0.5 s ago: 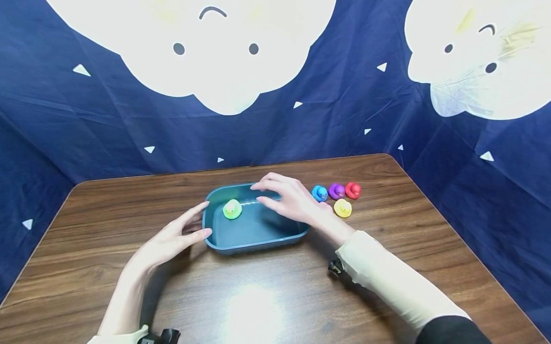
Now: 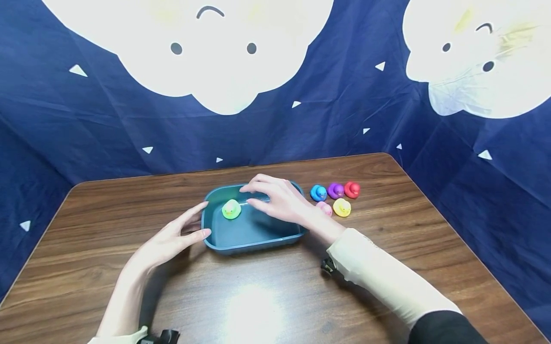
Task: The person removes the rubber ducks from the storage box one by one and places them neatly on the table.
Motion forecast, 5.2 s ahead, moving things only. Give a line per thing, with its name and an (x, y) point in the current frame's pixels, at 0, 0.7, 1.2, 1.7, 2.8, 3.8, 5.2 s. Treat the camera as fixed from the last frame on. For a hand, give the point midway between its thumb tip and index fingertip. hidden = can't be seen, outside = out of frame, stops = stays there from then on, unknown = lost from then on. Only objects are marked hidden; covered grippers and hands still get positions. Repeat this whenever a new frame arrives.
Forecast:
green rubber duck: (232, 209) (232, 209) (232, 209) (232, 209) (231, 209) (233, 210) (255, 206)
right hand: (236, 198) (225, 201) (219, 202) (218, 204) (218, 212) (221, 211) (244, 209)

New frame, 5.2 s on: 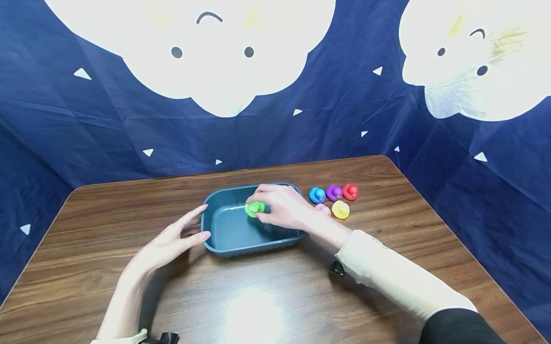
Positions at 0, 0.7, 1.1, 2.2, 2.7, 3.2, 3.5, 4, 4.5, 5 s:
green rubber duck: (254, 208) (269, 204) (276, 201) (293, 196) (301, 194) (310, 194) (315, 193) (327, 191) (338, 191) (350, 193)
right hand: (243, 211) (259, 205) (267, 202) (285, 198) (294, 196) (304, 196) (308, 195) (322, 192) (332, 191) (345, 192)

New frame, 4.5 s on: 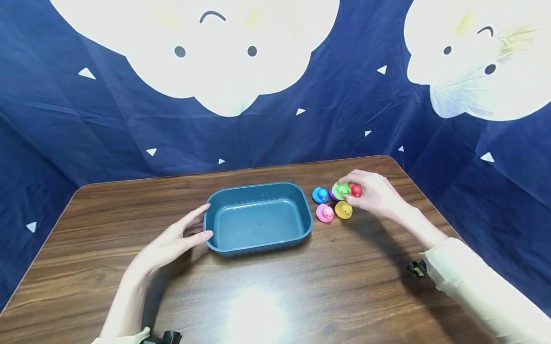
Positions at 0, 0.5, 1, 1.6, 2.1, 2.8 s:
green rubber duck: (341, 191) (353, 193) (362, 198) (363, 205) stops
right hand: (335, 192) (348, 192) (357, 198) (359, 205) stops

